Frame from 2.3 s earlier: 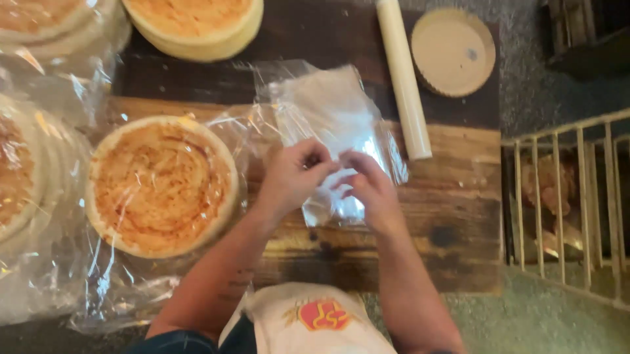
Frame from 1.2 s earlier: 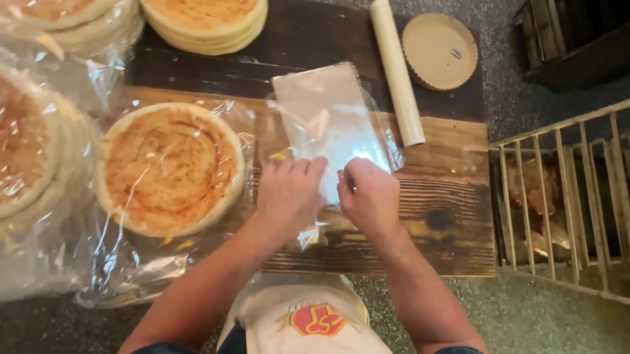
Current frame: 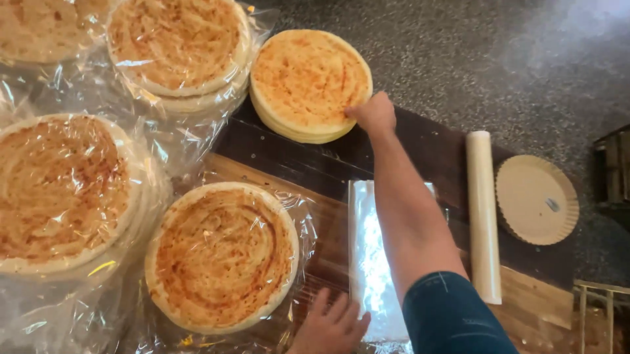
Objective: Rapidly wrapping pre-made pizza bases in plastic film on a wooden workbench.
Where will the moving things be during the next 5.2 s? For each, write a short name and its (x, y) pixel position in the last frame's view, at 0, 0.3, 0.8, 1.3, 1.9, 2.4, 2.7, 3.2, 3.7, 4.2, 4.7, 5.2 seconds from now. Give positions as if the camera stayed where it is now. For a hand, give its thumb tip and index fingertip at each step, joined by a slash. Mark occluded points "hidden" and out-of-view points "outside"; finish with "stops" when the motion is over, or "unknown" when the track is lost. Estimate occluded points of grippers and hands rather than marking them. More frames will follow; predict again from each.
sauced pizza base: (310, 81) (315, 78) (418, 319) outside outside outside outside outside outside (211, 272) (216, 265) (216, 265)
clear plastic bag: (359, 265) (358, 276) (380, 321) (367, 309) (377, 280) (380, 293) outside outside outside (189, 317) (206, 299) (206, 299)
left hand: (356, 324)/(362, 313) (359, 334)/(357, 337) (353, 325)/(358, 326) (364, 314)/(364, 318) (325, 300)/(326, 300) (291, 328)/(291, 325) outside outside unknown
right hand: (345, 113)/(369, 107) (354, 100)/(371, 92) (527, 280)/(544, 243) outside outside outside outside outside (436, 351)/(416, 303) (261, 235)/(267, 219) (368, 304)/(375, 291) outside/(420, 347)

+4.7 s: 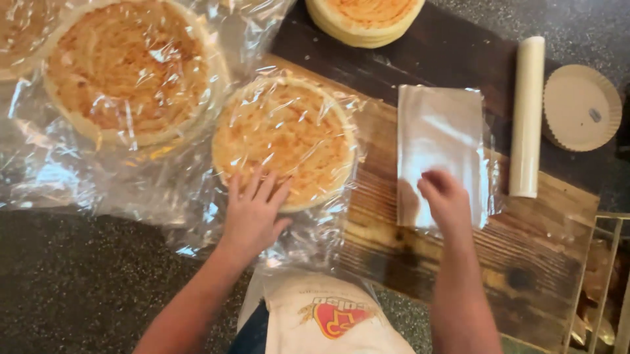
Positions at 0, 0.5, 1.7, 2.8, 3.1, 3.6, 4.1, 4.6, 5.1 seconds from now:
sauced pizza base: (366, 7) (366, 7) (366, 7) (366, 7) (366, 7) (366, 7) (366, 7) outside outside
clear plastic bag: hidden (451, 156) (465, 149) (484, 68) (476, 136) (433, 148) (425, 169) (416, 163) (430, 176)
left hand: (293, 217)/(296, 182) (472, 203)/(464, 181) (483, 167)/(472, 167) (491, 39)/(507, 31) (488, 119)/(500, 116) (371, 152)/(376, 154) (381, 209)/(387, 207) (398, 229)/(395, 211) (407, 230)/(398, 210)
right hand: (420, 179)/(426, 170) (448, 234)/(458, 223) (474, 179)/(477, 185) (480, 172)/(468, 170) (496, 178)/(506, 183) (470, 202)/(475, 208) (473, 162)/(486, 141) (401, 1)/(424, 3) outside

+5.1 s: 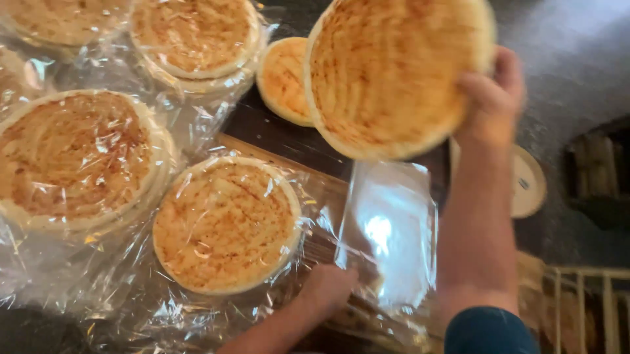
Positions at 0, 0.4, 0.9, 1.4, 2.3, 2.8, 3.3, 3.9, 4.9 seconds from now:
sauced pizza base: (226, 224) (226, 224) (226, 224) (226, 224) (226, 224) (226, 224) (226, 224) (226, 224) (251, 258)
sauced pizza base: (399, 69) outside (357, 329) (361, 332) (412, 261) (205, 252) (238, 248) (364, 265) (364, 265)
clear plastic bag: (222, 246) (222, 246) (222, 246) (222, 246) (222, 246) hidden hidden (212, 248) (243, 276)
clear plastic bag: (374, 251) (386, 247) (384, 233) (373, 227) (431, 270) (208, 278) (233, 275) (369, 288) (369, 288)
left hand: (354, 310)/(346, 287) (371, 266)/(370, 266) (355, 272)/(356, 273) (317, 268)/(312, 263) (293, 221)/(313, 206) (120, 339)/(109, 297) (175, 278)/(163, 271) (148, 321)/(151, 331) (220, 195)/(214, 194)
right hand: (456, 87)/(471, 60) outside/(513, 341) (409, 343)/(455, 343) (421, 303)/(427, 301) outside/(557, 350) (294, 353)/(297, 336) (294, 253)/(306, 250) (321, 352)/(317, 350) (279, 297)/(304, 277)

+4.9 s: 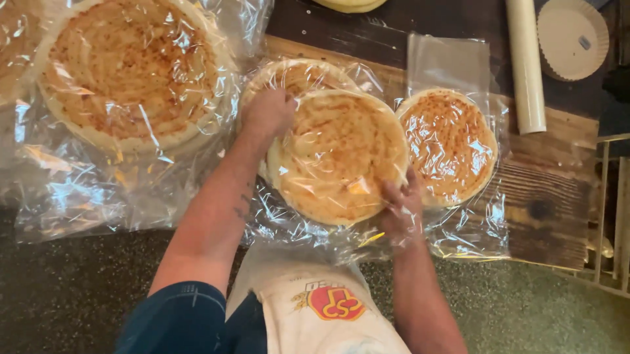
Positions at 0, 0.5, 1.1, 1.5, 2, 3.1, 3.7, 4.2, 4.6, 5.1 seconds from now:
sauced pizza base: (338, 157) (340, 190) (341, 186) (343, 190) (333, 132) (310, 118) (310, 118) (310, 118) hidden hidden
sauced pizza base: (443, 148) (443, 148) (443, 148) (443, 148) (443, 148) (443, 148) (452, 144) (502, 136) (336, 98) (304, 115)
clear plastic bag: (330, 177) (337, 192) (338, 188) (345, 192) (333, 148) (310, 143) (310, 143) (310, 143) hidden hidden
clear plastic bag: (448, 172) (448, 172) (448, 172) (448, 172) (448, 172) (448, 172) (449, 166) (496, 148) (338, 130) (300, 139)
left hand: (295, 100)/(284, 102) (322, 119)/(320, 119) (359, 101)/(359, 101) (388, 112)/(388, 111) (391, 193)/(414, 154) (298, 183)/(297, 171) (420, 184)/(406, 157) (489, 156)/(481, 139) (292, 123)/(276, 121) (449, 179)/(456, 157)
right hand: (387, 180)/(401, 162) (390, 185)/(394, 153) (382, 187)/(387, 138) (386, 185)/(391, 150) (364, 166)/(362, 170) (382, 192)/(378, 198) (496, 164)/(513, 161) (494, 182)/(504, 175) (402, 118)/(410, 96) (442, 202)/(442, 192)

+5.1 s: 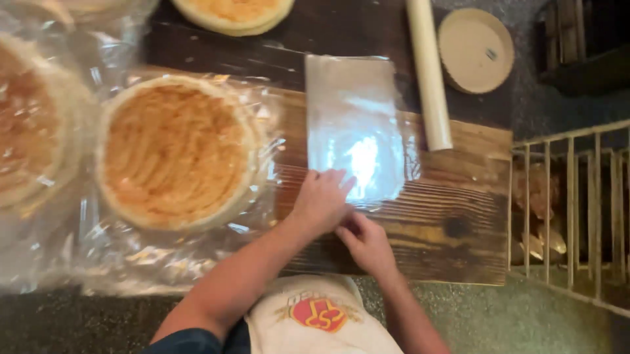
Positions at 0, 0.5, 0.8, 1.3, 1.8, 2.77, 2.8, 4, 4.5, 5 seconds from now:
sauced pizza base: (233, 5) (233, 5) (233, 5) (233, 5) (233, 5) (233, 5) (233, 5) (233, 5) outside outside
clear plastic bag: (352, 133) (363, 125) (358, 123) (361, 112) (345, 107) (319, 65) (312, 77) (353, 156) (340, 145) (364, 125)
left hand: (347, 205)/(348, 183) (375, 159)/(369, 148) (372, 152)/(370, 154) (366, 134)/(369, 139) (303, 111)/(301, 125) (410, 128)/(409, 118) (405, 132)/(402, 126) (311, 194)/(311, 193) (317, 200)/(313, 195) (319, 194)/(318, 189)
right hand: (340, 230)/(341, 219) (406, 194)/(407, 186) (414, 155)/(421, 146) (373, 145)/(383, 154) (390, 128)/(399, 118) (390, 115)/(391, 113) (394, 120)/(395, 125) (377, 198)/(395, 170) outside (277, 9)/outside

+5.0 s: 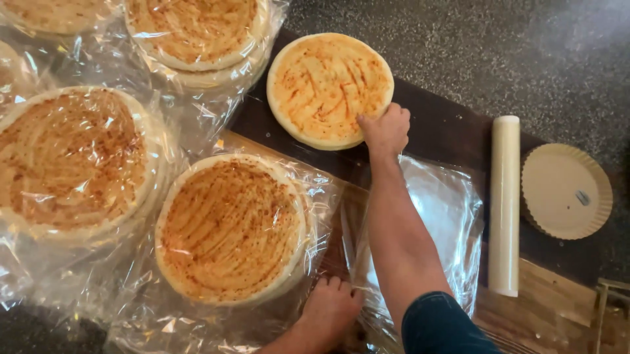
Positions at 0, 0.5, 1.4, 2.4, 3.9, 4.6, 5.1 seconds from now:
sauced pizza base: (330, 88) (537, 263) outside (354, 348) (245, 222) stops
clear plastic bag: (418, 246) (393, 281) (393, 231) (368, 294) (237, 247) stops
clear plastic bag: hidden hidden hidden hidden (433, 235) (438, 228) (452, 261)
left hand: (351, 303)/(352, 298) (363, 283)/(372, 270) (348, 280)/(345, 278) outside (427, 263)/(424, 262) (451, 289)/(434, 275) (418, 212)/(424, 218)
right hand: (360, 114)/(385, 109) outside (440, 340)/(445, 338) outside (480, 279)/(490, 270) (447, 283)/(453, 292) (476, 316)/(486, 324)

